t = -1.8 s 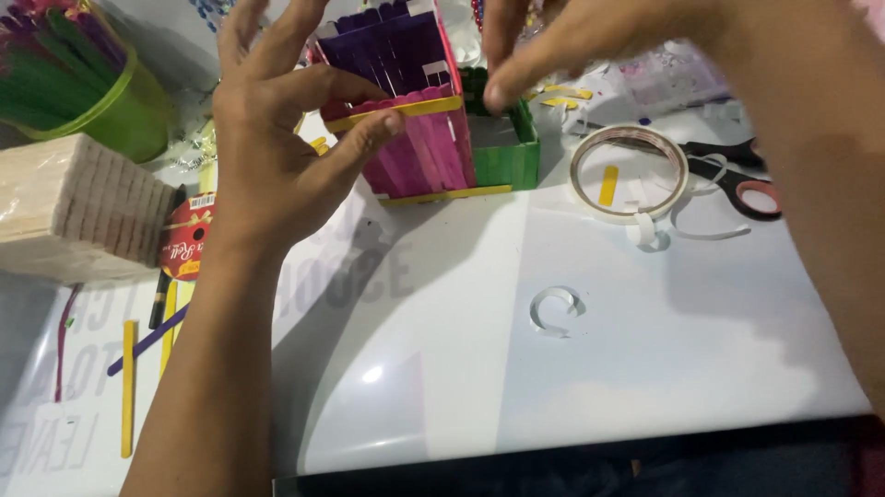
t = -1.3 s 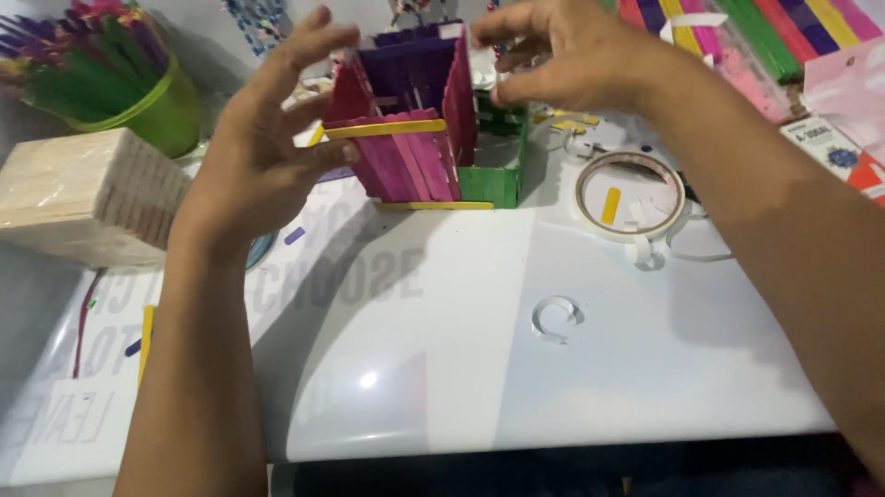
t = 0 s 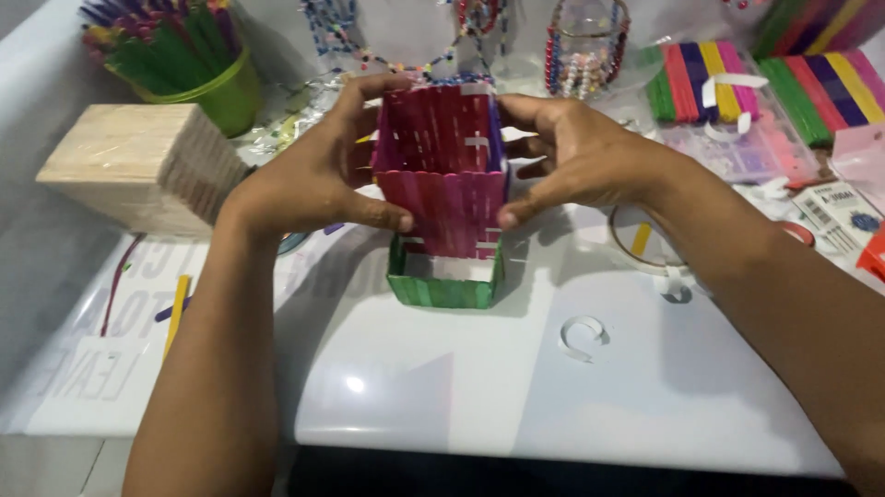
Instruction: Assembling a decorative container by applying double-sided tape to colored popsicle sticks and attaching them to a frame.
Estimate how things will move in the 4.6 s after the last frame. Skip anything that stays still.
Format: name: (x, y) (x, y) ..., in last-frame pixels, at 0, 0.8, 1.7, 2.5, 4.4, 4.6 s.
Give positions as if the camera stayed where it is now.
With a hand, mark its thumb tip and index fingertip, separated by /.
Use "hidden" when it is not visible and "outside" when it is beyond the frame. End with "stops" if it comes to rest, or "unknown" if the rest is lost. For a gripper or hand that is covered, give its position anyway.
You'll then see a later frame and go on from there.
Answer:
colorful popsicle stick container: (442, 200) (442, 195) (477, 174) (450, 188) (471, 195) (467, 197)
left hand: (411, 223)/(411, 88) (415, 227)/(416, 112) (460, 224)/(396, 59) (437, 175)/(407, 175) (480, 159)/(470, 169) (478, 158)/(466, 172)
right hand: (502, 222)/(468, 105) (487, 226)/(468, 110) (533, 175)/(526, 71) (493, 179)/(490, 158) (499, 172)/(495, 139) unknown

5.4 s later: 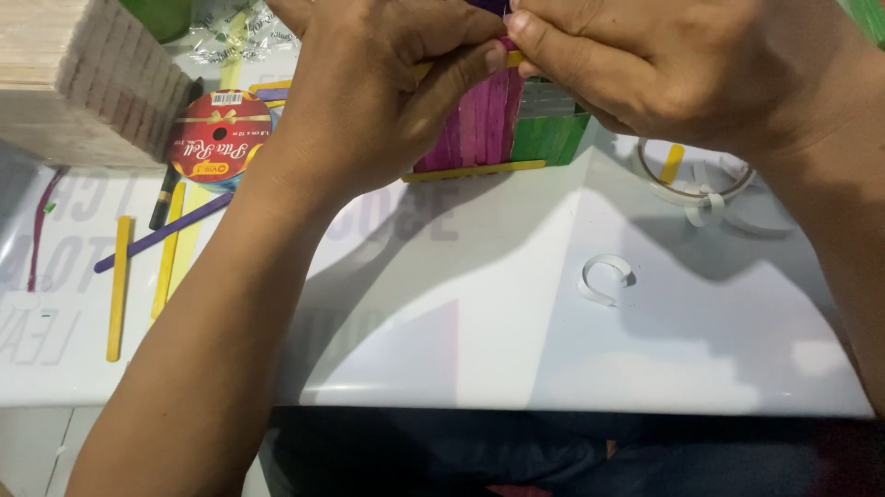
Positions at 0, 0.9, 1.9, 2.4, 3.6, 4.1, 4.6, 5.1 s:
colorful popsicle stick container: (480, 108) (479, 94) (463, 82) (475, 78) (483, 69) (427, 86) (423, 65) (439, 76)
left hand: (506, 36)/(464, 84) (492, 43)/(489, 50) (423, 91)/(420, 46) (417, 161)/outside (430, 151)/outside (448, 128)/(378, 101) (439, 75)/(339, 85) (447, 11)/(377, 59)
right hand: (520, 29)/(521, 10) (545, 83)/(524, 9) (514, 74)/(511, 44) (596, 153)/outside (577, 125)/outside (530, 77)/outside (516, 167)/(499, 119) (526, 115)/(532, 70)

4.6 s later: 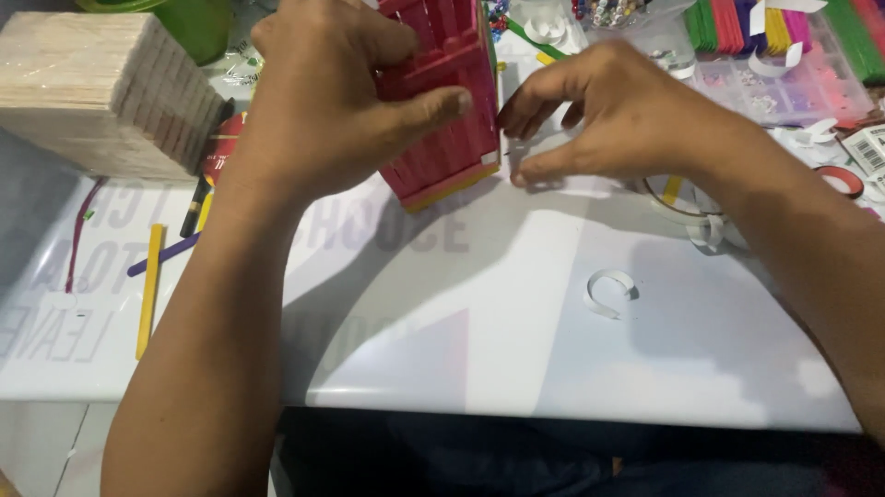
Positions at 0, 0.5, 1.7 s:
colorful popsicle stick container: (440, 90) (454, 100) (505, 111)
left hand: (454, 98)/(363, 106) (463, 43)/(399, 84) (516, 170)/(448, 136)
right hand: (524, 184)/(509, 139) (534, 136)/(540, 95) (537, 230)/(555, 208)

